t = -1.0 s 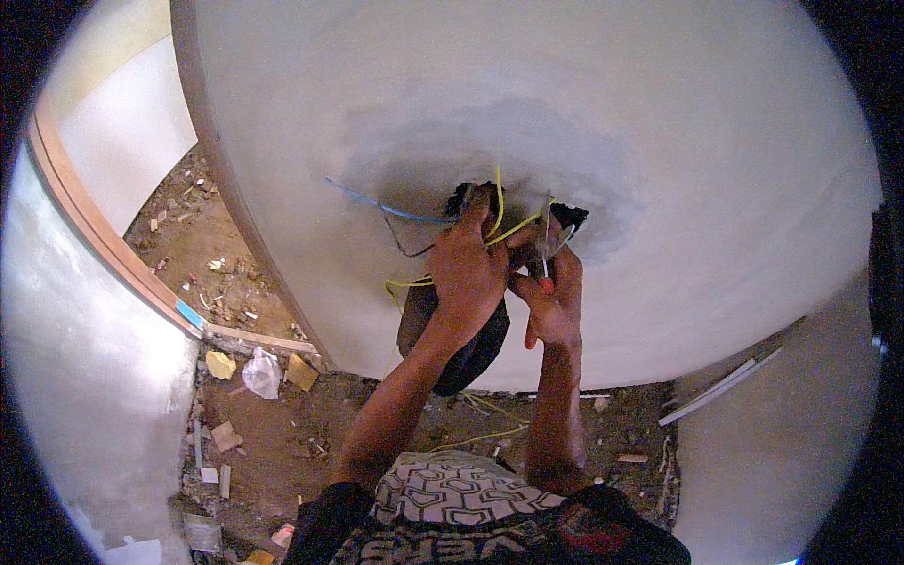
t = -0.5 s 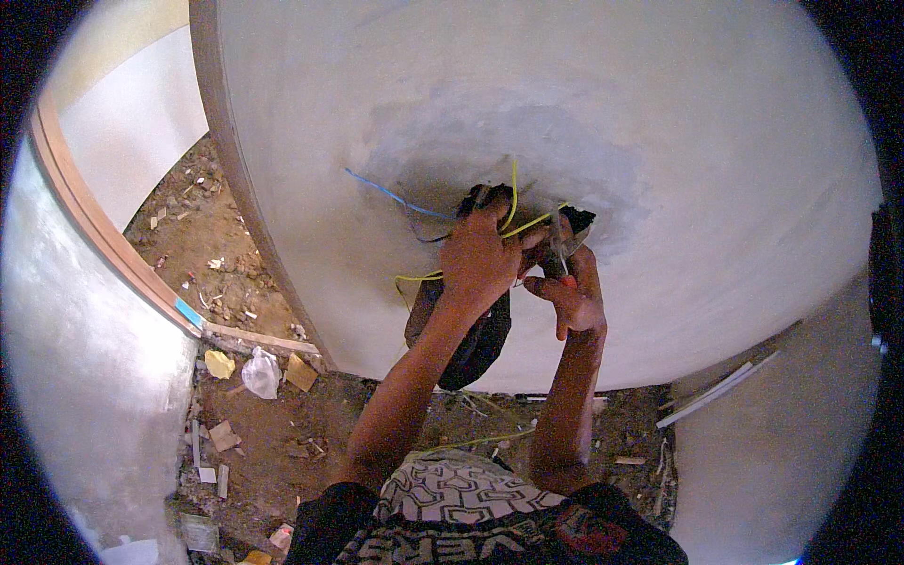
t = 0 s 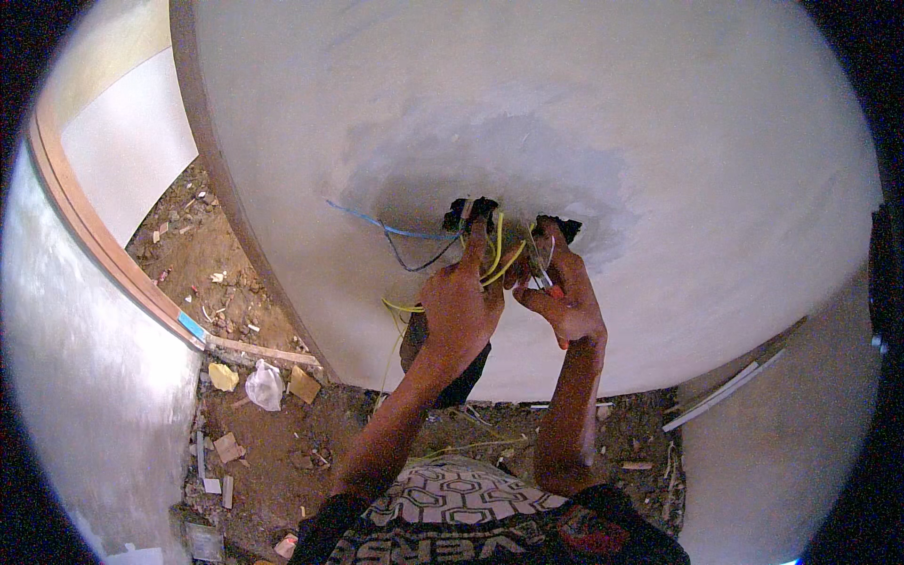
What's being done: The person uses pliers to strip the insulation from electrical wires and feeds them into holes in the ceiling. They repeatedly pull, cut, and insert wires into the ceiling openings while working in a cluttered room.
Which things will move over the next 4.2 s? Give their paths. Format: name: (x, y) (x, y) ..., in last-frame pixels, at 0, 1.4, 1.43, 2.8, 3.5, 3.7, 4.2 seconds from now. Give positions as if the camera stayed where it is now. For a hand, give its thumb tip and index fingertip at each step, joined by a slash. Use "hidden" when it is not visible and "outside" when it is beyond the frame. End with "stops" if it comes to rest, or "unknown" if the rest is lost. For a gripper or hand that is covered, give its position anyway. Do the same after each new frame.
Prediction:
orange-handled pliers: (551, 288) (565, 285) (565, 289) (530, 243) (537, 251) (554, 259) (552, 275)
yellow electrical wire: (484, 281) (458, 252) (456, 252) (455, 299) (462, 268) (469, 255) (427, 335)
black cloth bag: (455, 364) (460, 354) (458, 354) (451, 380) (448, 361) (454, 356) (451, 390)
left hand: (500, 274)/(478, 220) (491, 242)/(487, 243) (490, 243)/(487, 244) (471, 276)/(466, 243) (467, 265)/(446, 224) (475, 253)/(455, 215) (448, 296)/(425, 289)
right hand: (517, 292)/(529, 227) (551, 268)/(561, 250) (551, 274)/(561, 255) (519, 250)/(537, 242) (536, 257)/(548, 242) (547, 258)/(562, 242) (549, 258)/(561, 254)

